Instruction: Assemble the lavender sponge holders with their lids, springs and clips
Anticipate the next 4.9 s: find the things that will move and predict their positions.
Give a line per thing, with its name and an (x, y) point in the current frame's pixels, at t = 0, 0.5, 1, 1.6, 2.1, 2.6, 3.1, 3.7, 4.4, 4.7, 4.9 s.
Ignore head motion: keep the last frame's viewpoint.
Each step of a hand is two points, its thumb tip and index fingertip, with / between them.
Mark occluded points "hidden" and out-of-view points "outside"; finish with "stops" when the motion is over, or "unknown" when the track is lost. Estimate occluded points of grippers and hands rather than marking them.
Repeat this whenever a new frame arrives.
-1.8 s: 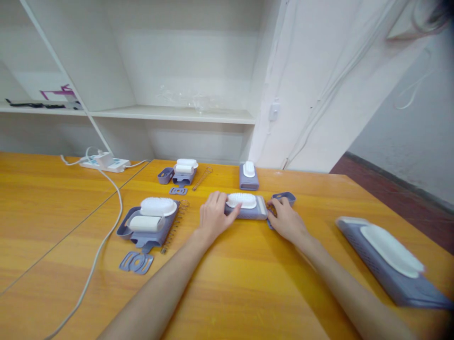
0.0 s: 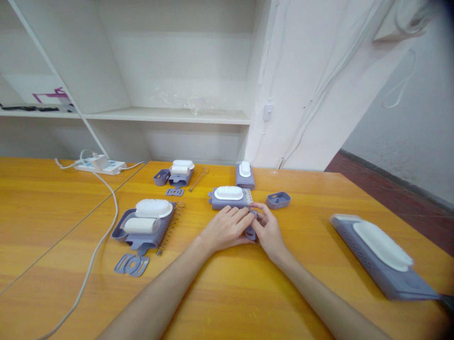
lavender slotted clip plate: (251, 230) (245, 220) (240, 212) (234, 213) (236, 213) (239, 209) (237, 213) (240, 212) stops
metal coil spring: (249, 199) (260, 209) (253, 220) (274, 215) (270, 217) (275, 224) (271, 226) (270, 226) (268, 227) stops
left hand: (255, 241)/(254, 216) (240, 219)/(249, 209) (240, 215)/(243, 213) (238, 215)/(241, 211) (237, 211)/(239, 205) (239, 214)/(240, 204) (240, 211)/(238, 201) (243, 216)/(241, 201) stops
right hand: (247, 215)/(250, 207) (259, 211)/(256, 202) (259, 208)/(267, 210) (255, 210)/(258, 205) (246, 217)/(249, 212) (247, 214)/(251, 213) (246, 216)/(248, 211) (245, 218)/(245, 209) stops

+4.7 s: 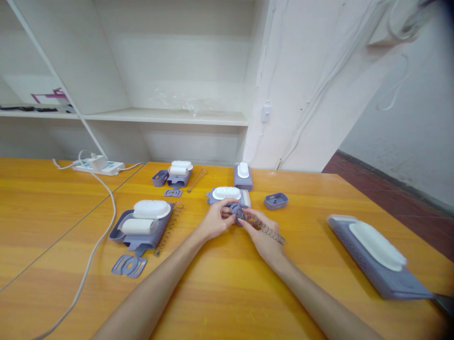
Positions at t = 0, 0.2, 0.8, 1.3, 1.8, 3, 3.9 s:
metal coil spring: (265, 230) (264, 231) (262, 225) (245, 201) (237, 200) (259, 229) (253, 195)
right hand: (242, 220)/(242, 211) (242, 220)/(242, 211) (242, 221)/(241, 211) (245, 216)/(245, 207) (244, 216)/(244, 216) (247, 218)/(244, 211) (256, 213)/(252, 206)

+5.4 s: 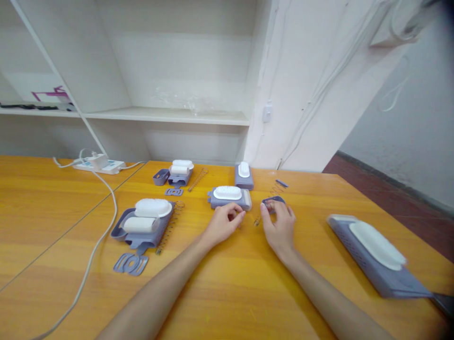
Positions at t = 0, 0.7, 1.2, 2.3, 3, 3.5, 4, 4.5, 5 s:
lavender holder body with white oval top: (230, 196) (230, 196) (230, 196) (230, 196) (230, 196) (230, 196) (230, 196) (230, 196) (244, 201)
lavender end lid: (274, 202) (249, 222) (250, 222) (250, 220) (250, 220) (252, 219) (233, 215) (220, 207) (223, 207)
lavender slotted clip plate: (282, 183) (296, 216) (284, 190) (262, 202) (259, 202) (267, 193) (280, 193) (245, 171) (264, 214)
metal coil spring: (269, 203) (275, 216) (270, 204) (257, 214) (257, 211) (261, 205) (261, 198) (235, 187) (244, 210)
left hand: (245, 213)/(243, 215) (251, 233)/(253, 220) (249, 232)/(251, 214) (249, 230)/(252, 213) (248, 230)/(252, 213) (250, 229)/(248, 208) (232, 201)/(238, 200) (221, 194)/(230, 196) (220, 193)/(230, 196)
right hand: (263, 207)/(265, 208) (258, 218)/(258, 217) (259, 210)/(261, 208) (250, 217)/(251, 216) (249, 216)/(249, 215) (252, 215)/(252, 211) (252, 224)/(250, 209) (243, 223)/(242, 201) (253, 213)/(257, 204)

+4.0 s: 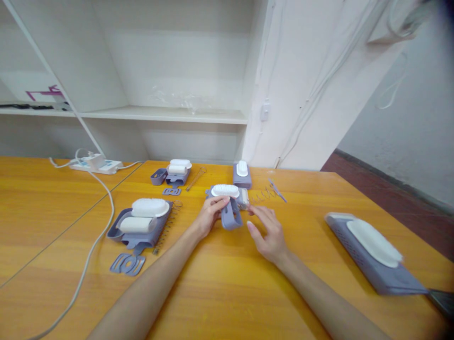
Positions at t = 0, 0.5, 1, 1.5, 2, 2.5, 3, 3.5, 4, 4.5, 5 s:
lavender holder body with white oval top: (228, 195) (228, 195) (241, 200) (243, 205) (253, 201) (262, 199) stops
lavender end lid: (231, 214) (217, 207) (220, 206) (205, 198) (203, 195) (200, 195) (201, 195) (201, 195) (202, 195) (207, 197) (202, 197)
lavender slotted clip plate: (277, 192) (242, 170) (262, 212) (218, 169) (233, 173) (229, 171) (239, 194) (238, 191) (238, 188) (239, 185) (238, 190)
metal coil spring: (258, 196) (232, 186) (242, 209) (212, 182) (219, 182) (216, 182) (222, 192) (221, 191) (221, 190) (224, 192) (221, 194)
left hand: (230, 200)/(235, 199) (218, 193)/(227, 195) (217, 192)/(227, 195) (200, 188)/(208, 187) (193, 186)/(199, 189) (189, 187)/(195, 189) (190, 187)/(196, 186) (190, 187)/(195, 186) (192, 187)/(196, 184) (200, 187)/(206, 185) (192, 187)/(198, 185)
right hand: (249, 223)/(247, 208) (240, 222)/(239, 200) (251, 212)/(254, 203) (244, 218)/(256, 198) (259, 211)/(268, 187) stops

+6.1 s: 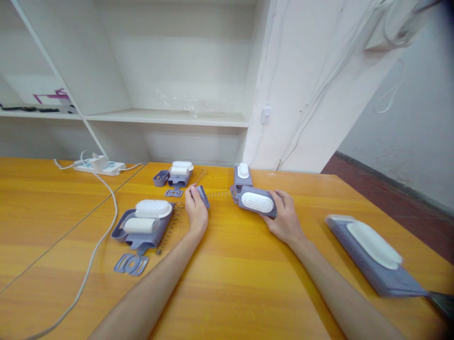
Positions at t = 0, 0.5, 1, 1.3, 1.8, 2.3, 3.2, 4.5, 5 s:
lavender holder body with white oval top: (258, 201) (259, 202) (258, 203) (256, 205) (261, 201) (262, 200) (252, 209) (247, 210) (247, 211)
lavender end lid: (203, 197) (202, 197) (200, 198) (200, 195) (200, 195) (197, 195) (208, 196) (221, 205) (221, 204)
lavender slotted clip plate: (235, 194) (238, 188) (238, 192) (236, 198) (239, 205) (238, 195) hidden hidden hidden
left hand: (194, 189)/(198, 186) (190, 189)/(197, 187) (190, 187)/(196, 188) (211, 189)/(202, 185) (211, 191)/(202, 185) (205, 188)/(197, 184) (218, 193)/(211, 186) (218, 191)/(224, 191) (231, 200)/(226, 190)
right hand: (264, 211)/(269, 191) (261, 213)/(271, 191) (262, 214)/(269, 192) (263, 215)/(267, 193) (267, 210)/(274, 190) (264, 213)/(273, 190) (259, 219)/(262, 195) (254, 223)/(257, 197) (254, 223)/(255, 198)

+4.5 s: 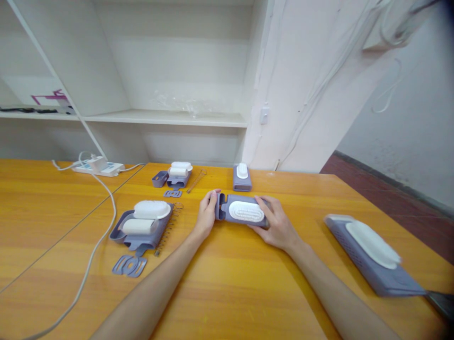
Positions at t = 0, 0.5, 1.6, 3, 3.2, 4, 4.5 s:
lavender holder body with white oval top: (246, 211) (246, 211) (243, 213) (250, 225) (255, 224) (273, 211) (285, 191)
lavender end lid: (220, 206) (220, 205) (223, 210) (250, 248) (260, 248) (283, 236) hidden
left hand: (217, 192)/(223, 192) (229, 200)/(225, 190) (223, 197)/(226, 193) (240, 213)/(236, 227) (243, 218)/(238, 230) (242, 220)/(243, 224) (242, 220)/(242, 224)
right hand: (253, 223)/(256, 197) (253, 224)/(254, 198) (250, 227)/(252, 199) (260, 214)/(257, 206) (261, 210)/(258, 203) (271, 215)/(274, 196) (282, 201)/(289, 204)

